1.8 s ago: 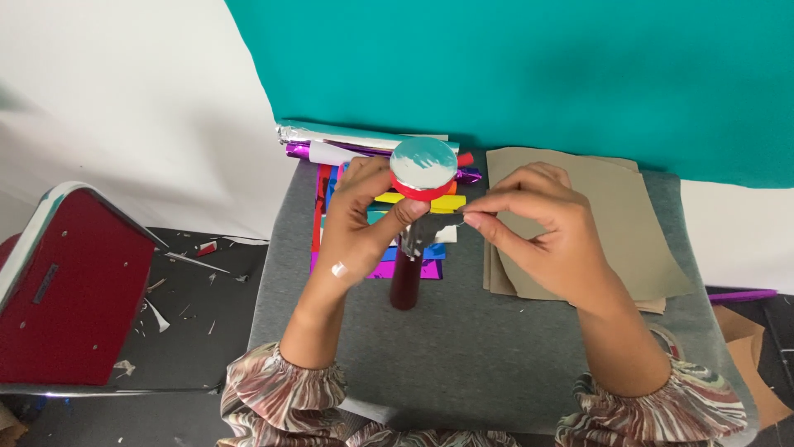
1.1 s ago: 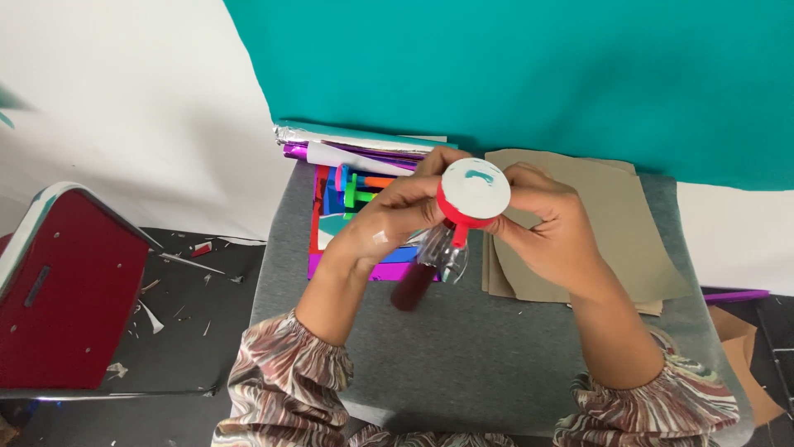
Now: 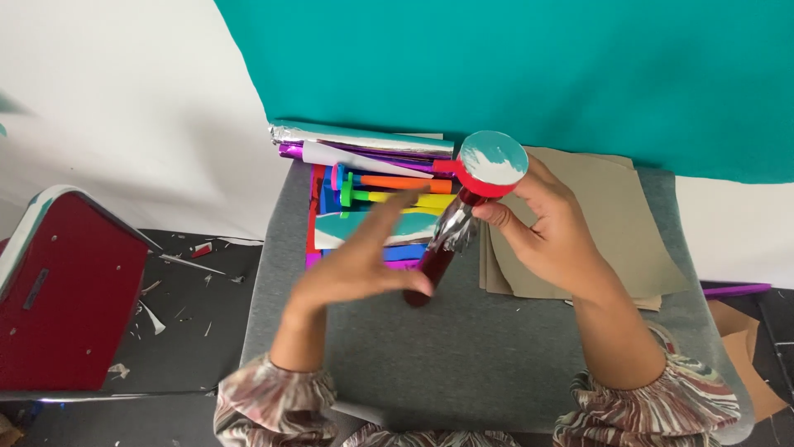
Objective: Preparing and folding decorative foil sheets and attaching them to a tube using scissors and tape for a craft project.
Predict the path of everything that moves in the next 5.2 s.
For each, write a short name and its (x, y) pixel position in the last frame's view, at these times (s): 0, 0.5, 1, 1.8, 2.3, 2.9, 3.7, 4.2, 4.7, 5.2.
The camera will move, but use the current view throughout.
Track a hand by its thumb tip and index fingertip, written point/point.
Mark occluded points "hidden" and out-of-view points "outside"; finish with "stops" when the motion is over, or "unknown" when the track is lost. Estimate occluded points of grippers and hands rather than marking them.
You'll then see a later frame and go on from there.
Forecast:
red foil party horn with silver fringe: (453, 232) (442, 236) (447, 241) (432, 207) (434, 193) (434, 212) (431, 237) (436, 250) (430, 219) (434, 212)
left hand: (441, 293)/(432, 187) (459, 220)/(456, 178) (465, 228)/(462, 192) (451, 182)/(445, 153) (448, 185)/(437, 151) (445, 192)/(437, 162) (452, 229)/(444, 191) (442, 251)/(436, 226) (442, 199)/(433, 172) (452, 245)/(448, 217)
right hand: (478, 209)/(475, 161) (467, 209)/(464, 165) (460, 215)/(470, 190) (419, 241)/(422, 233) (404, 274)/(411, 265) (477, 303)/(484, 300) (445, 213)/(466, 197) (455, 243)/(461, 188) (471, 158)/(447, 151) (421, 288)/(420, 253)

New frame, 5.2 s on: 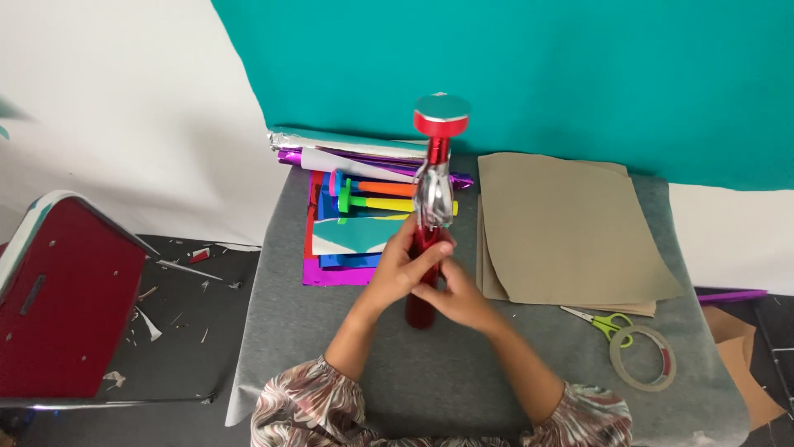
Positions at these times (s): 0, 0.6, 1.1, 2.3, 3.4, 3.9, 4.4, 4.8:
red foil party horn with silver fringe: (431, 217) (409, 239) (539, 196) (567, 184) stops
blue foil sheet with white backing: (354, 260) (354, 260) (354, 260) (354, 260) (260, 245) (276, 270) (315, 268) (299, 266)
silver foil strip with white backing: (362, 236) (362, 236) (362, 236) (362, 236) (339, 223) (329, 242) (359, 245) (366, 230)
left hand: (448, 250)/(444, 222) (360, 187)/(366, 171) (463, 280)/(458, 261) (373, 245)/(380, 229) (415, 284)/(406, 258) (358, 254)/(369, 260) (362, 262)/(370, 270) (351, 287)/(362, 294)
right hand: (417, 292)/(416, 256) (457, 305)/(471, 272) (589, 229)/(602, 200) (380, 256)/(385, 248) (390, 242)/(389, 238) (386, 244)/(379, 224) (369, 235)/(360, 208) (362, 228)/(360, 198)

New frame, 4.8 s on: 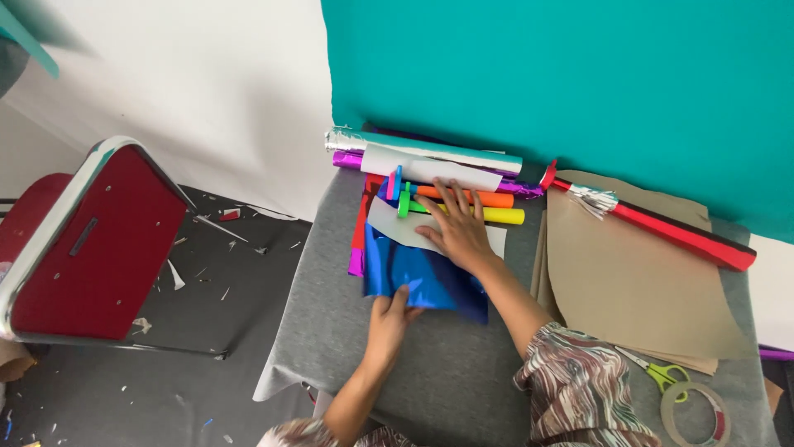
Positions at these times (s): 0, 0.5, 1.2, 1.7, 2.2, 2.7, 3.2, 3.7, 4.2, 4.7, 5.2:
blue foil sheet with white backing: (424, 276) (456, 317) (507, 381) (542, 395) (532, 388) (525, 384) (525, 385) (515, 372) (470, 340) stops
silver foil strip with white backing: (428, 232) (427, 229) (435, 232) (446, 221) (431, 235) (435, 227) (436, 221) (428, 230) stops
yellow horn with green mouthpiece: (462, 212) (462, 212) (462, 212) (462, 212) (462, 212) (462, 212) (462, 212) (462, 212) (462, 212) (452, 212) (473, 226)
right hand: (416, 227)/(418, 196) (430, 218)/(427, 184) (566, 390)/(558, 339) (582, 374)/(611, 347) (576, 374)/(602, 345) (574, 373)/(600, 346) (572, 375)/(596, 348) (568, 381)/(628, 335) (539, 370)/(561, 337) (539, 368)/(553, 342) (546, 360)/(545, 348)

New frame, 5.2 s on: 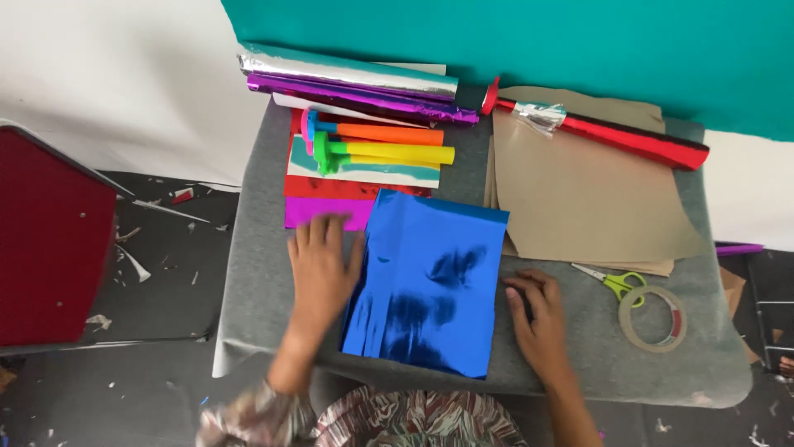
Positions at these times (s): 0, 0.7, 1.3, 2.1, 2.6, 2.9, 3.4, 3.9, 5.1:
blue foil sheet with white backing: (427, 283) (462, 218) (447, 298) (440, 303) (435, 298) stops
left hand: (361, 238)/(347, 214) (384, 241)/(346, 188) (393, 367)/(396, 328) (368, 309)/(337, 277) (358, 295)/(345, 273) (362, 290)/(340, 271) (364, 292)/(340, 273) (362, 296)/(376, 280) (429, 317)/(428, 278)
right hand: (506, 294)/(506, 281) (547, 254)/(564, 237) (457, 367)/(445, 347) (505, 326)/(536, 287) (503, 313)/(543, 284) (499, 304)/(538, 281) (497, 298)/(517, 287) (496, 297)/(504, 284) (497, 296)/(500, 282)

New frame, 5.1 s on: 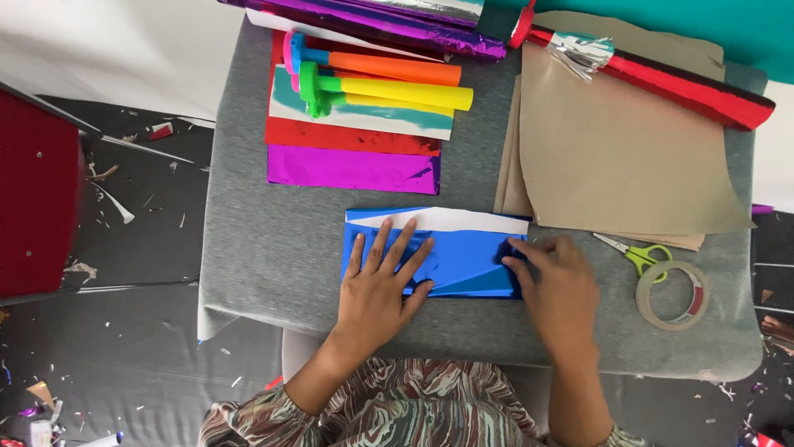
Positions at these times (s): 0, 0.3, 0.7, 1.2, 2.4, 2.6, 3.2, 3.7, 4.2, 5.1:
blue foil sheet with white backing: (437, 255) (439, 255) (436, 257) (433, 257) (436, 256) (434, 255) (433, 262) (426, 262) stops
left hand: (432, 281)/(432, 239) (431, 283)/(432, 240) (428, 282)/(431, 245) (416, 274)/(415, 238) (414, 274)/(418, 232) (420, 271)/(422, 228) (370, 292)/(373, 244) (365, 297)/(372, 265) (416, 313)/(430, 277) (406, 304)/(423, 265)
right hand: (508, 259)/(512, 243) (430, 268)/(431, 232) (429, 271)/(430, 232) (426, 273)/(428, 231) (380, 303)/(410, 231) (431, 289)/(462, 231) (476, 271)/(488, 220) (468, 268)/(477, 216) (441, 257)/(427, 208) (427, 281)/(460, 224)

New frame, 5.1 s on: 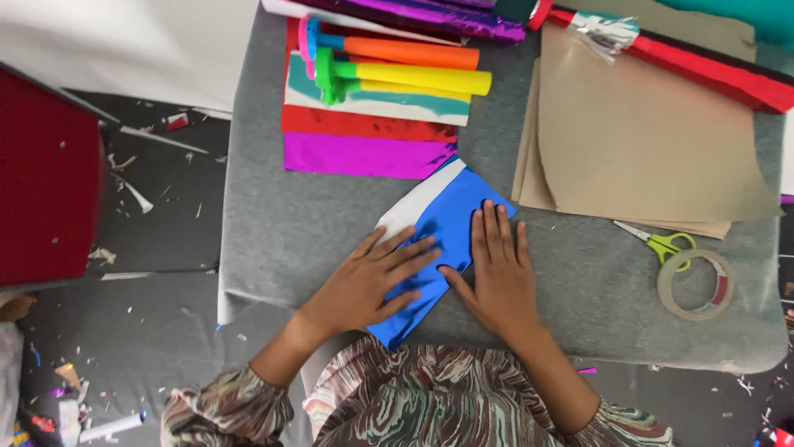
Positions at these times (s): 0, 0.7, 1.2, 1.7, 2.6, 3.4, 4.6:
blue foil sheet with white backing: (437, 246) (428, 252) (424, 240) (435, 245) (427, 239) (429, 219) (436, 229)
left hand: (418, 292)/(436, 253) (386, 235)/(396, 207) (469, 293)/(477, 270) (429, 272)/(454, 244) (428, 266)/(447, 234) (437, 239)/(446, 203) (460, 172)/(473, 136)
right hand: (440, 269)/(475, 212) (440, 267)/(475, 212) (453, 269)/(475, 212) (439, 270)/(475, 212) (438, 327)/(457, 264) (438, 382)/(430, 323) (485, 204)/(477, 183)

